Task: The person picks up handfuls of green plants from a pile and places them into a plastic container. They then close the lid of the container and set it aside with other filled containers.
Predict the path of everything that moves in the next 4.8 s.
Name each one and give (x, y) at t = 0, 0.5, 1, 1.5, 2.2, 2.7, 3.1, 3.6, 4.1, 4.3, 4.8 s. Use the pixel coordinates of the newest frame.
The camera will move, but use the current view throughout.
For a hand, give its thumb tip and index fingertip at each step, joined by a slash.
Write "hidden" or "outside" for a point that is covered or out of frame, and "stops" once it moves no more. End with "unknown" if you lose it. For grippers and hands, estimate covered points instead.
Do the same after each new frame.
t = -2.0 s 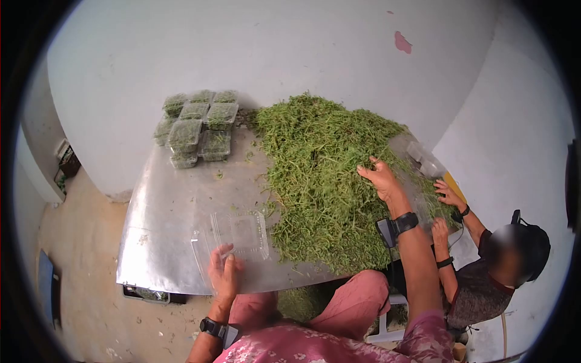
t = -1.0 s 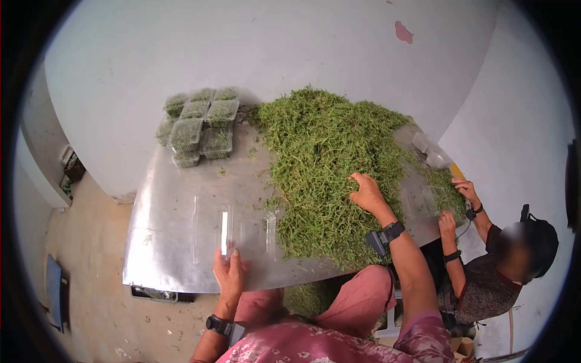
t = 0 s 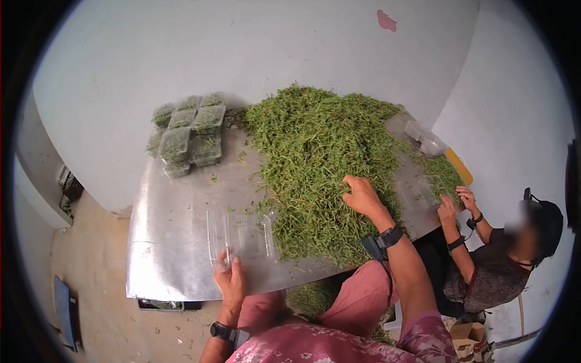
right hand: (344, 196)/(345, 180) (351, 190)/(357, 177) (325, 212)/(331, 195) (348, 181)/(354, 180) (329, 214)/(341, 199) (333, 207)/(343, 199) (346, 194)/(355, 188) (350, 188)/(356, 179) (345, 206)/(357, 195) (344, 207)/(352, 192) (355, 185)/(362, 190)

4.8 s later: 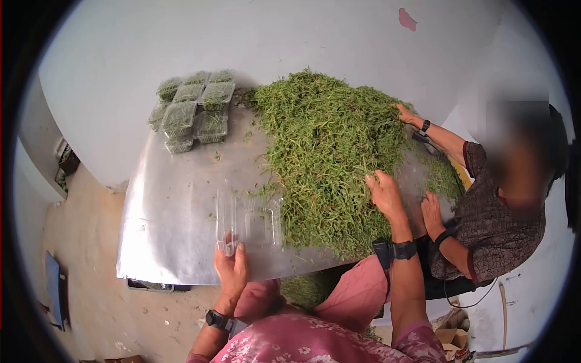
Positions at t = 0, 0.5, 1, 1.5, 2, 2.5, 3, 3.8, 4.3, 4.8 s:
handful of green plants: hidden (359, 189) (366, 176) (356, 158) (265, 219) (256, 225) (254, 227) (251, 224) (246, 219) (251, 223)
left hand: (241, 246)/(232, 235) (240, 245)/(228, 232) (237, 246)/(222, 231) stops
right hand: (366, 177)/(372, 182) (348, 201)/(359, 176) (359, 183)/(365, 168) (356, 165)/(361, 153) (275, 211)/(274, 202) (265, 220)/(264, 200) (251, 225)/(249, 214) (262, 240)/(245, 233) (255, 211)/(255, 204) (265, 226)/(260, 217)

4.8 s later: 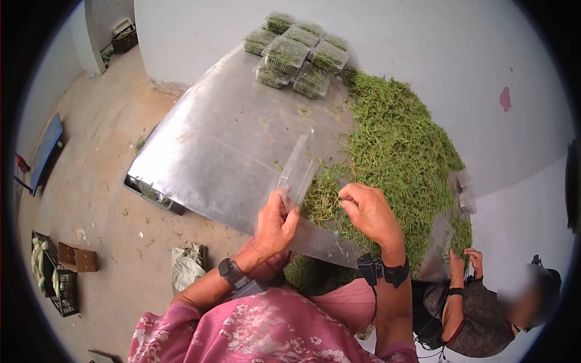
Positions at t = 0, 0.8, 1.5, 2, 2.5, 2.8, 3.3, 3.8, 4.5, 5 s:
handful of green plants: (327, 196) (323, 201) (325, 204) (317, 203) (321, 203) (321, 203) (321, 203) (321, 203) hidden hidden
handful of green plants: hidden hidden hidden hidden hidden (392, 196) (400, 190) (409, 185) (336, 197) (333, 200)
left hand: (295, 209)/(288, 188) (295, 205)/(287, 188) (292, 205)/(287, 189) (301, 205)/(294, 191) (299, 203)/(299, 195) (297, 203)/(296, 193) (297, 204)/(293, 189) stops
right hand: (344, 206)/(344, 197) (330, 205)/(326, 196) (334, 208)/(332, 204) (324, 200)/(322, 199) (361, 198)/(363, 192) (391, 206)/(388, 198) (405, 194)/(410, 188) (411, 184)/(412, 176) (352, 195)/(354, 190) (344, 199)/(339, 189)

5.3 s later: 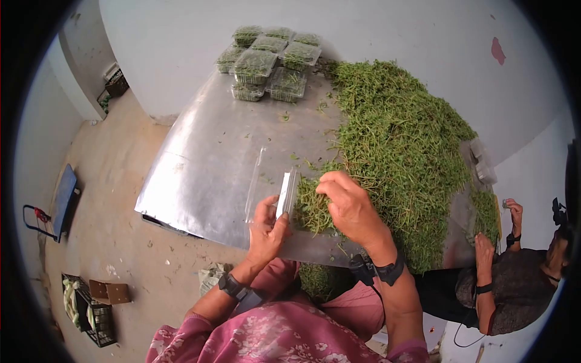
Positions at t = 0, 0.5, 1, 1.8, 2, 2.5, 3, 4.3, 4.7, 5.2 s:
right hand: (334, 200)/(322, 191) (311, 210)/(307, 201) (337, 203)/(333, 193) (333, 195)/(339, 177) (341, 197)/(344, 182) (323, 210)/(324, 202) (383, 189)/(378, 174) (328, 206)/(325, 195) (326, 211)/(328, 206) (317, 217)/(319, 216)

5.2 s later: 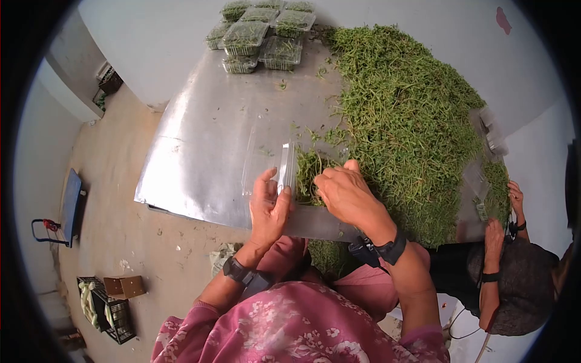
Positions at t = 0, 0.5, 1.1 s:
right hand: (322, 190)/(324, 188) (323, 182)/(318, 176) (327, 174)/(327, 172)

